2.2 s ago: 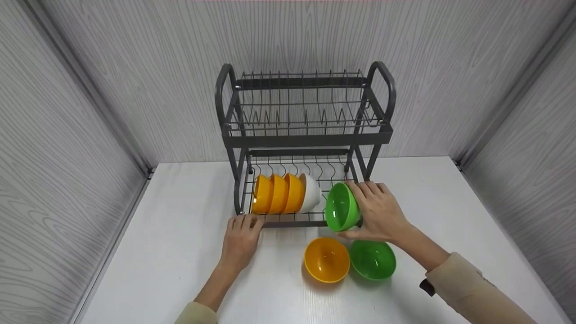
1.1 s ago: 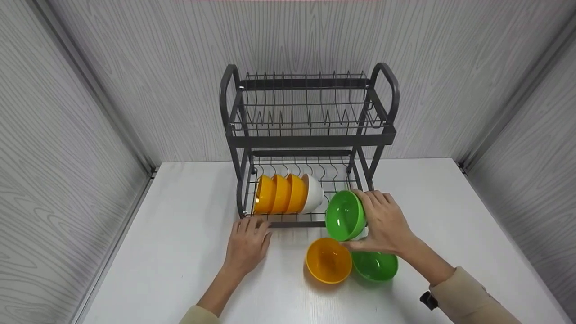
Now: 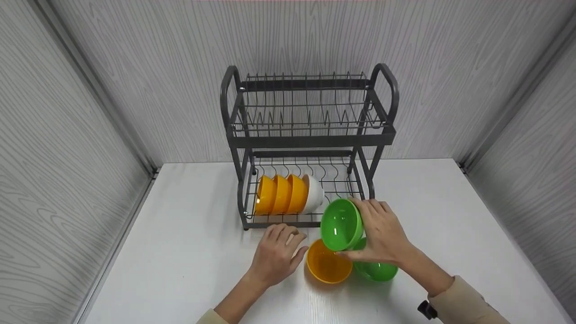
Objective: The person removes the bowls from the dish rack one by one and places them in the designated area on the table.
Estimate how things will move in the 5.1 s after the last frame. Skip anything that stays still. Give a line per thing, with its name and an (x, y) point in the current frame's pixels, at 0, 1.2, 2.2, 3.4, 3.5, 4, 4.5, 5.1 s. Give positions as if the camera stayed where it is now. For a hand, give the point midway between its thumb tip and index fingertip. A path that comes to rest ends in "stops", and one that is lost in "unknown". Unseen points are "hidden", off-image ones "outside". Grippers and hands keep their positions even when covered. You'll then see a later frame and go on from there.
green bowl: (342, 225) (337, 232) (336, 233) (336, 240) (336, 241) (337, 242) (339, 243) (343, 242)
left hand: (302, 237) (320, 246) (316, 245) (317, 250) (317, 250) (319, 249) (319, 248) (312, 238)
right hand: (339, 221) (333, 228) (335, 229) (330, 234) (330, 235) (328, 236) (330, 238) (335, 237)

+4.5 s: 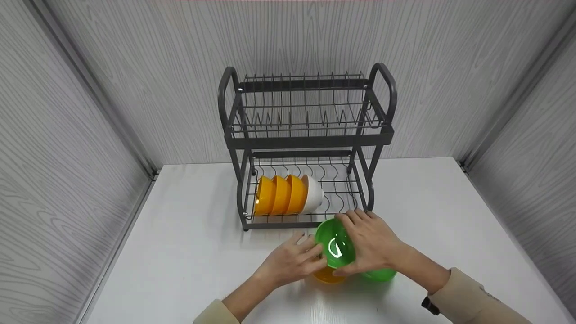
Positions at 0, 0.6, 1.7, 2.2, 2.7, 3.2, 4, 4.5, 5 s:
green bowl: (338, 243) (343, 242) (362, 239) (372, 239) (376, 240) (376, 243) (377, 245) (376, 251) (375, 254)
left hand: (319, 248) (312, 238) (271, 225) (262, 223) (260, 222) (260, 220) (254, 219) stops
right hand: (330, 238) (335, 237) (354, 235) (364, 234) (369, 236) (368, 238) (370, 241) (368, 246) (366, 250)

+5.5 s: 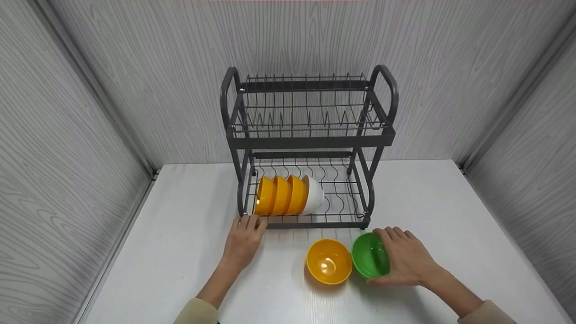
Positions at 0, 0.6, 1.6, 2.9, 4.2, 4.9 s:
right hand: (366, 251) (367, 252) (367, 251) (355, 230) (329, 206) (317, 197)

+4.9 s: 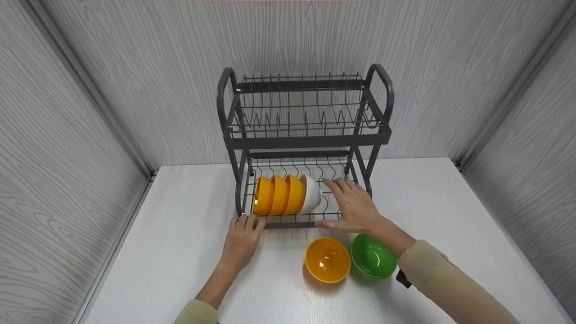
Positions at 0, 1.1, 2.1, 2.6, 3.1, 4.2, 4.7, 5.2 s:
right hand: (315, 196) (306, 191) (301, 191) stops

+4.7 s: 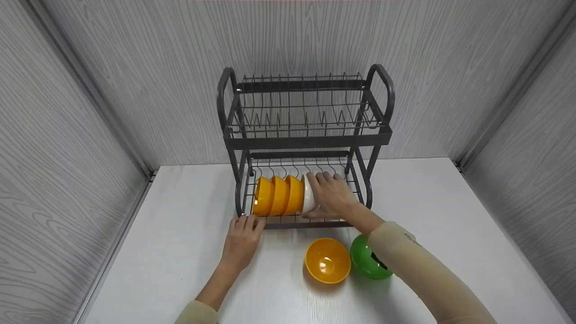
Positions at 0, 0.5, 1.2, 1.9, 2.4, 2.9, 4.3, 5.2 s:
white bowl: (311, 195) (311, 195) (312, 195) (315, 193) (318, 194) (324, 193) (330, 198) (333, 203)
right hand: (302, 191) (302, 190) (303, 191) (306, 189) (310, 190) (315, 190) (325, 194) (330, 200)

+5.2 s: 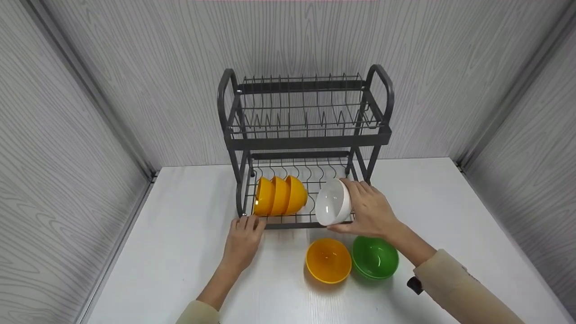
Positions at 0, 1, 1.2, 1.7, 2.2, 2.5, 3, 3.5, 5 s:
white bowl: (333, 202) (331, 213) (331, 215) (328, 221) (323, 224) (319, 227) (313, 230) (311, 233) (303, 237)
left hand: (256, 219) (260, 223) (260, 224) (266, 230) (281, 237) (288, 242) (296, 244) (297, 246) (286, 251)
right hand: (330, 199) (329, 210) (329, 212) (325, 216) (320, 220) (317, 223) (312, 226) (308, 228) (306, 231)

